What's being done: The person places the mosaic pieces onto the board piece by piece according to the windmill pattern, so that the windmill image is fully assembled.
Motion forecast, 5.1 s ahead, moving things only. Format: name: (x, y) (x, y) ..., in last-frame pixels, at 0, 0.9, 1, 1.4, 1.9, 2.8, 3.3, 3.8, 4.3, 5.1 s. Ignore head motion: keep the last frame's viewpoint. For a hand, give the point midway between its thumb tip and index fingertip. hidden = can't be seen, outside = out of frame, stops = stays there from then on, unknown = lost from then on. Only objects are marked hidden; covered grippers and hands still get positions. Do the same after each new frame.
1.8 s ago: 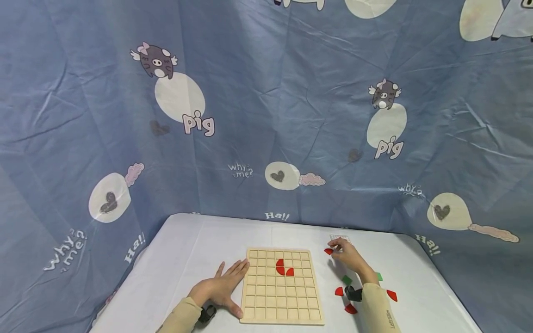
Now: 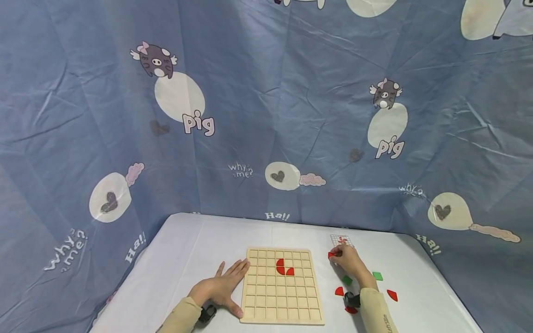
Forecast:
red quarter-circle mosaic piece: (331, 255) (324, 258) (322, 259) (312, 266) (303, 270) (298, 271) stops
right hand: (325, 257) (316, 261) (314, 262) (304, 268) (295, 271) (292, 272) (291, 272) (291, 273) (291, 273) (294, 269)

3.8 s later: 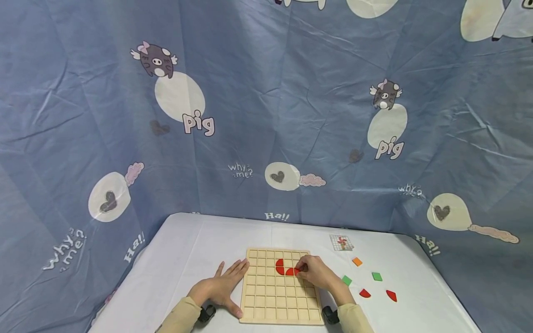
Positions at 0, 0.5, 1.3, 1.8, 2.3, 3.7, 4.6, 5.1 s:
red quarter-circle mosaic piece: (350, 311) (350, 311) (350, 311) (350, 311) (350, 311) (349, 310) (351, 301) (351, 298)
right hand: (291, 273) (291, 273) (293, 270) (304, 276) (321, 282) (346, 306) (344, 303) (344, 300)

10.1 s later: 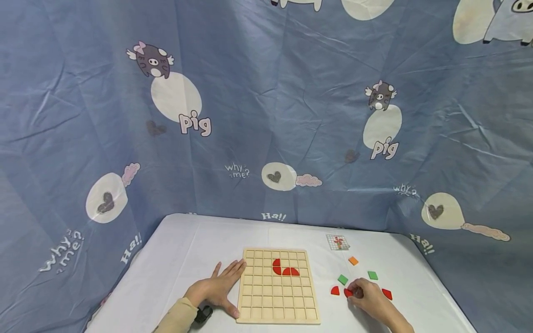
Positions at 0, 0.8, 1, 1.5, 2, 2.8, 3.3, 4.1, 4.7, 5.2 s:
red quarter-circle mosaic piece: (348, 292) (323, 276) (313, 275) (288, 274) (272, 275) (268, 278) stops
right hand: (343, 295) (316, 279) (306, 278) (282, 276) (266, 277) (261, 280) (261, 280) (262, 279) (263, 278) (274, 276)

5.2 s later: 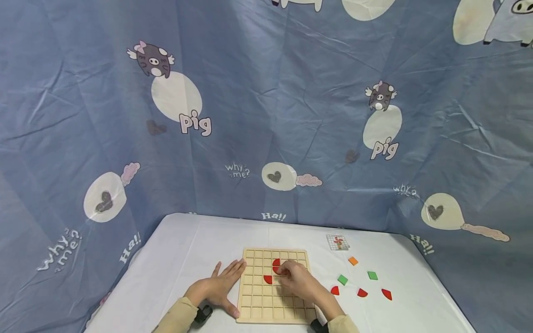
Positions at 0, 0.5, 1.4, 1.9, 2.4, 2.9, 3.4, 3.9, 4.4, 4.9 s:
right hand: (274, 276) (294, 284) (327, 292) (329, 291) (326, 287) (326, 285) (324, 285) (320, 283) (321, 280) (323, 285)

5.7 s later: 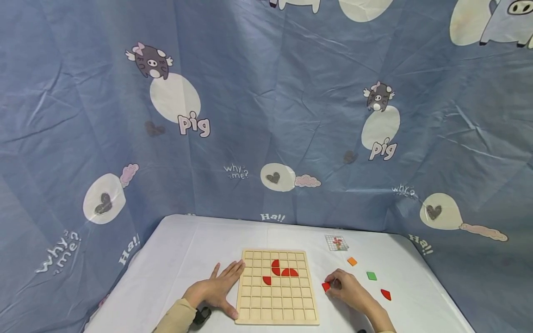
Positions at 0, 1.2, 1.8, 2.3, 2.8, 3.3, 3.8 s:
red quarter-circle mosaic piece: (326, 286) (316, 280) (295, 277) (283, 277) (278, 279) stops
right hand: (320, 287) (309, 281) (287, 279) (275, 278) (270, 281) stops

